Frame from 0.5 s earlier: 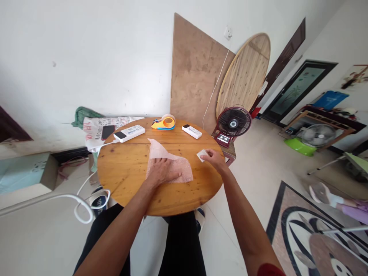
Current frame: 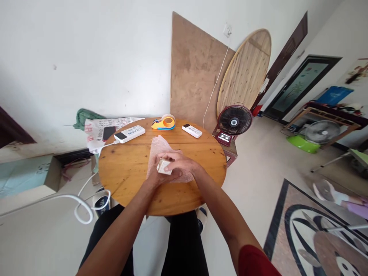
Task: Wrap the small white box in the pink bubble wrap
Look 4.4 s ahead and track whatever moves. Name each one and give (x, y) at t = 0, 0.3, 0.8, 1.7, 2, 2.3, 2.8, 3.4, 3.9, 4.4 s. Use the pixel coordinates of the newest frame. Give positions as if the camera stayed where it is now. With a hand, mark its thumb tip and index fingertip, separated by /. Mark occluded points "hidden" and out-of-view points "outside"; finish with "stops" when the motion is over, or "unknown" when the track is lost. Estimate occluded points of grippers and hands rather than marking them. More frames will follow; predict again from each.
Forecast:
small white box: (165, 167) (179, 155) (174, 160) (172, 157) stops
pink bubble wrap sheet: (169, 159) (169, 159) (169, 159) (169, 159) (169, 159) (169, 159) (169, 159) (169, 159) (169, 159) (175, 151)
right hand: (165, 170)/(159, 162) (177, 156)/(176, 152) (173, 165)/(171, 155) (171, 162)/(171, 152) (172, 162)/(171, 151) (172, 162)/(171, 153) (172, 162)/(171, 153) (172, 161)/(171, 150) (178, 150)/(175, 150) (186, 145)/(179, 147)

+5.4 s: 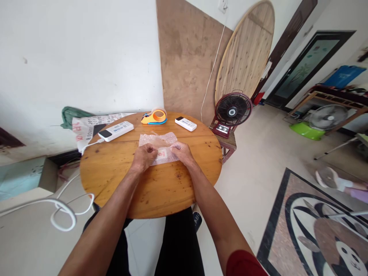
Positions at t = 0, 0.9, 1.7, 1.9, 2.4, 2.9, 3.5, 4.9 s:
left hand: (157, 152)/(156, 152) (158, 151)/(157, 149) (145, 155)/(137, 153) (146, 158)/(133, 155) (150, 156)/(147, 158) (157, 153)/(157, 154) (160, 157)/(163, 159) (162, 157)/(166, 155)
right hand: (171, 149)/(170, 149) (169, 151)/(163, 149) (160, 155)/(158, 155) (161, 155)/(158, 155) (160, 155)/(158, 154) (162, 157)/(158, 151) (164, 157)/(159, 145) (175, 152)/(177, 150)

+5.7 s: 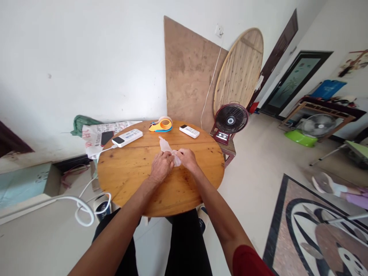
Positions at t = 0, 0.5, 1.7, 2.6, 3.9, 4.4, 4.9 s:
left hand: (171, 161)/(174, 160) (170, 160)/(174, 157) (168, 160)/(167, 157) (171, 159)/(169, 160) (171, 160)/(174, 156) stops
right hand: (176, 152)/(177, 158) (175, 152)/(175, 159) (173, 161)/(170, 160) (170, 149)/(173, 147) (170, 142)/(172, 146) (168, 146)/(173, 147) (168, 143)/(171, 141)

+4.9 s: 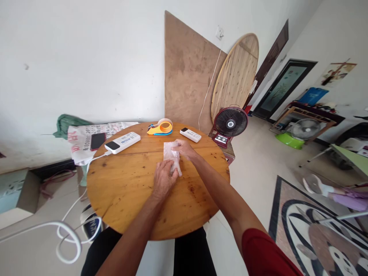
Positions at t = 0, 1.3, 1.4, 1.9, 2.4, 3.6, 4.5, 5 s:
pink bubble wrap sheet: (172, 156) (174, 169) stops
left hand: (174, 169)/(175, 163) (170, 172)/(170, 163) (170, 173)/(171, 167) (168, 179)/(172, 167) (175, 176)/(174, 166) (176, 166)/(171, 161) stops
right hand: (170, 149)/(174, 148) (176, 170)/(173, 170) (176, 171)/(172, 171) (178, 176)/(173, 176) (179, 175)/(174, 172) (172, 169)/(170, 163) (173, 168)/(169, 165) (174, 168)/(169, 162)

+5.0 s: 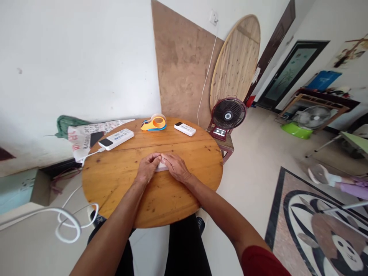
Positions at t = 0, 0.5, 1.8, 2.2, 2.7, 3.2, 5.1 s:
left hand: (164, 157)/(162, 156) (162, 156)/(163, 158) (161, 157)/(162, 159) (160, 156)/(161, 156) (151, 154)/(150, 151) (159, 158)/(156, 152) (164, 158)/(154, 147)
right hand: (164, 161)/(159, 155) (161, 165)/(160, 158) (163, 167)/(161, 161) (174, 157)/(173, 153) (174, 158)/(170, 153) (166, 168)/(162, 161) unknown

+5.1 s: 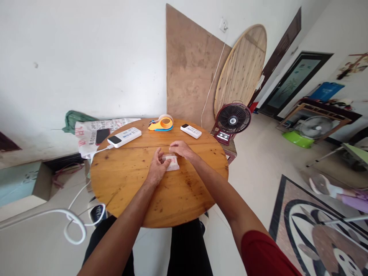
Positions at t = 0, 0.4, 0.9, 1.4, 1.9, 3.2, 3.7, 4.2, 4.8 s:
left hand: (171, 159)/(161, 148) (172, 158)/(163, 147) (169, 158)/(164, 149) (169, 158)/(163, 149) (171, 157)/(165, 150) (169, 158)/(165, 150) (171, 158)/(170, 154) (171, 158)/(168, 153) (170, 158)/(166, 152)

